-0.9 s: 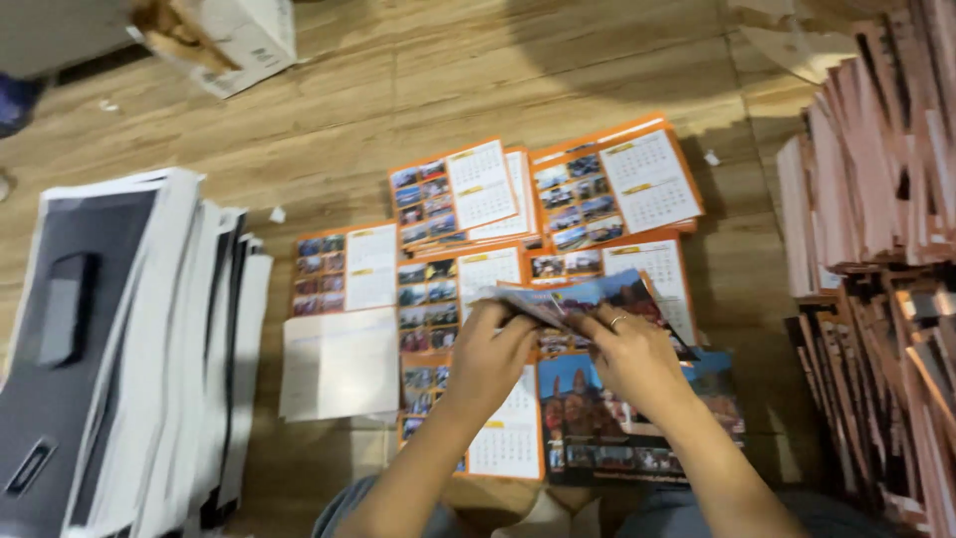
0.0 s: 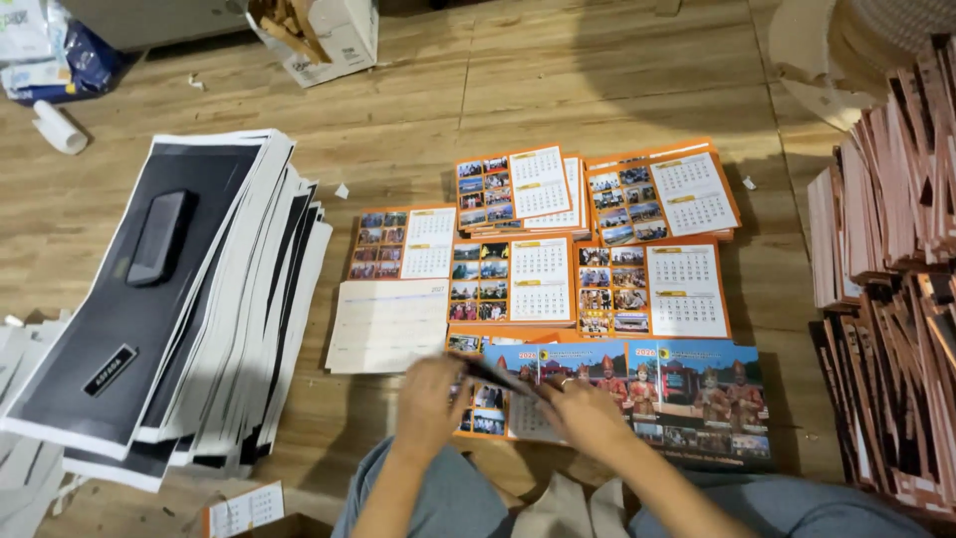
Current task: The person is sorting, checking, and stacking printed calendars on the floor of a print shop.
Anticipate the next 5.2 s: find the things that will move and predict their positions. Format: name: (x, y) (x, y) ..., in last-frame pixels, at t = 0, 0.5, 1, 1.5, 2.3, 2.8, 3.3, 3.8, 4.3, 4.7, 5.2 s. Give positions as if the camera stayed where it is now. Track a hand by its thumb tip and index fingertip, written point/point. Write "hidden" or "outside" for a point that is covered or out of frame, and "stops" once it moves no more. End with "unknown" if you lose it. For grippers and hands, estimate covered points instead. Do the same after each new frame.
bunch of calendar sheets with blue cover: (511, 383) (664, 254) (680, 250) (682, 249) (667, 217) (619, 316) (616, 323) (618, 319) (649, 221) (603, 303) (604, 306)
orange calendar sheet with dark photos: (511, 281) (511, 281) (509, 281) (514, 278) (531, 295) (528, 319) (520, 324) (523, 315) hidden hidden hidden
orange calendar sheet with photo grid: (512, 185) (512, 185) (512, 185) (512, 185) (512, 185) (512, 185) (512, 185) (497, 162) (562, 293) (521, 322) (533, 317)
left hand: (468, 382)/(458, 371) (516, 325)/(504, 291) (495, 316)/(504, 300) (509, 313)/(520, 305) (547, 336)/(545, 330) (531, 346)/(536, 342) (490, 224)/(480, 194) (465, 204)/(469, 201) (510, 342)/(512, 346) (544, 365)/(559, 347) (562, 355)/(544, 351)
right hand: (542, 406)/(543, 389) (673, 305)/(679, 318) (685, 297)/(688, 309) (682, 289)/(689, 310) (682, 303)/(685, 289) (584, 368)/(590, 336) (614, 372)/(590, 338) (605, 357)/(596, 335) (666, 301)/(671, 274) (612, 343)/(589, 324) (572, 368)/(589, 328)

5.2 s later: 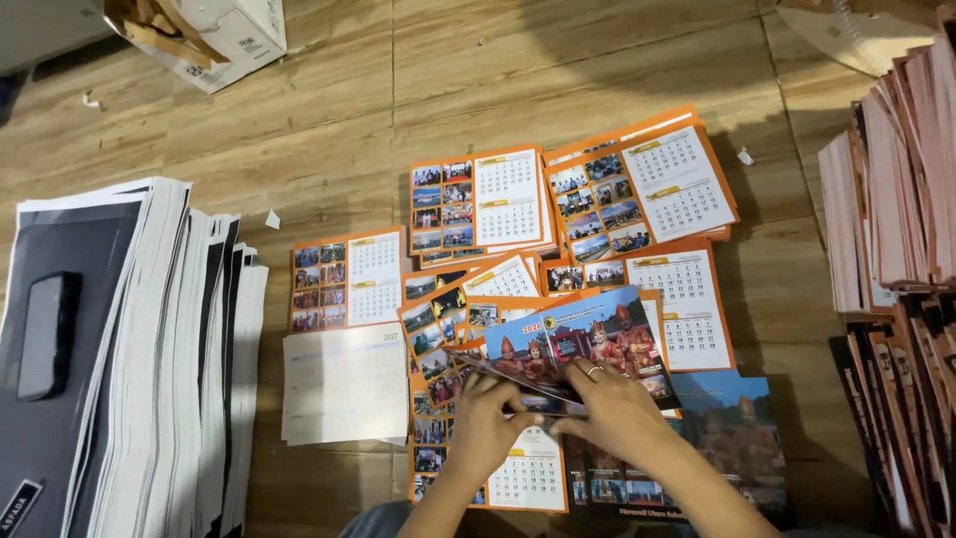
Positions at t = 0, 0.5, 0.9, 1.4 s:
bunch of calendar sheets with blue cover: (583, 350) (584, 354) (763, 269) (679, 260)
orange calendar sheet with photo grid: (500, 374) (481, 386) (521, 243) (477, 211)
left hand: (540, 418)/(518, 418) (507, 420)/(441, 418) (461, 306)/(453, 283) (417, 254)/(398, 240)
right hand: (553, 432)/(568, 377) (586, 418)/(559, 372) (733, 314)/(736, 308) (697, 318)/(700, 294)

